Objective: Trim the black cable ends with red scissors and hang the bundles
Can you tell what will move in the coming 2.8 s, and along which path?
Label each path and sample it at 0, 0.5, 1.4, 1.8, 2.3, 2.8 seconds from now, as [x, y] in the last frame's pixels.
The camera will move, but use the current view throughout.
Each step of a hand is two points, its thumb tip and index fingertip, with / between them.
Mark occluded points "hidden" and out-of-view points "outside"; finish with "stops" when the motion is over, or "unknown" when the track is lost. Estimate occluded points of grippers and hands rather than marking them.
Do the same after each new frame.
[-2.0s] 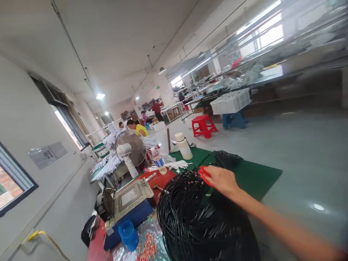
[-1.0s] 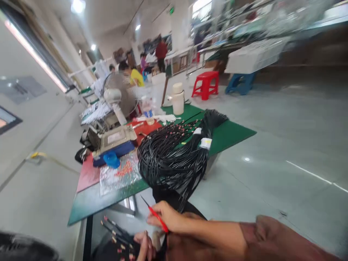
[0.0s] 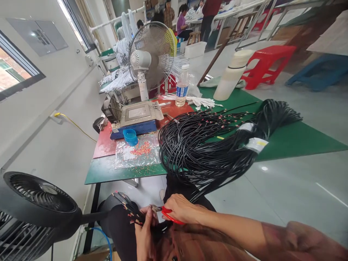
red scissors: [167, 214] [158, 202] [158, 206] [159, 209] stops
small bunch of black cables: [138, 215] [134, 218] [135, 217] [135, 218] [134, 219] [134, 222]
left hand: [150, 208]/[154, 214] [150, 212]/[153, 212] [150, 212]/[153, 216] [149, 213]/[152, 219] [150, 215]/[153, 216] [149, 217]/[152, 223]
right hand: [164, 216]/[174, 217] [148, 204]/[156, 213] [148, 204]/[157, 215] [149, 211]/[157, 220] [148, 209]/[155, 223] [148, 210]/[155, 223]

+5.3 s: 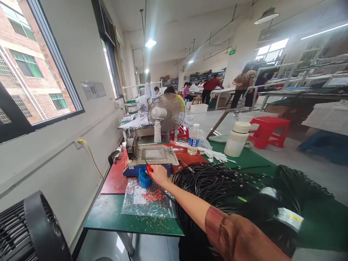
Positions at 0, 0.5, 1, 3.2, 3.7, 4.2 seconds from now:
red scissors: [150, 169] [153, 162] [159, 144] [156, 146] stops
single black cable: [166, 194] [165, 185] [170, 162] [165, 160] stops
right hand: [147, 169]/[151, 172] [150, 162]/[152, 164] [157, 144]/[159, 146] [155, 147]/[157, 148] [154, 148]/[156, 148] [152, 148]/[153, 148]

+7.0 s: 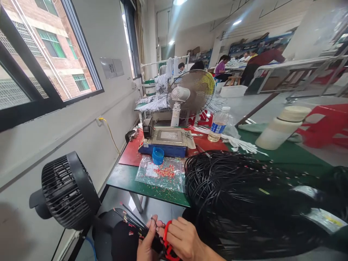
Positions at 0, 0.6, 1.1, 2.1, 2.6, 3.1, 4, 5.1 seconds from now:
red scissors: [168, 239] [177, 247] [179, 247] [190, 222] [195, 210] [187, 215] [174, 222] [179, 232]
small bunch of black cables: [139, 227] [143, 231] [144, 232] hidden hidden [150, 231] [146, 233] [146, 233]
left hand: [152, 220]/[155, 218] [157, 224]/[159, 225] [160, 226]/[160, 225] unknown
right hand: [167, 237]/[160, 233] [164, 247]/[172, 260] [165, 245]/outside [168, 230]/[177, 240] [192, 204]/[202, 213] unknown

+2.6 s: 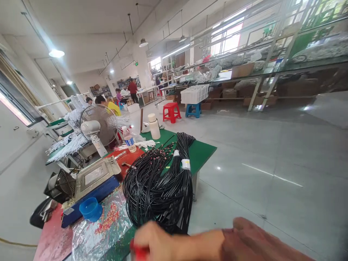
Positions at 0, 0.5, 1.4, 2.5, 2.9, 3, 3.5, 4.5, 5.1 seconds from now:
red scissors: [139, 252] outside outside outside outside outside outside outside outside

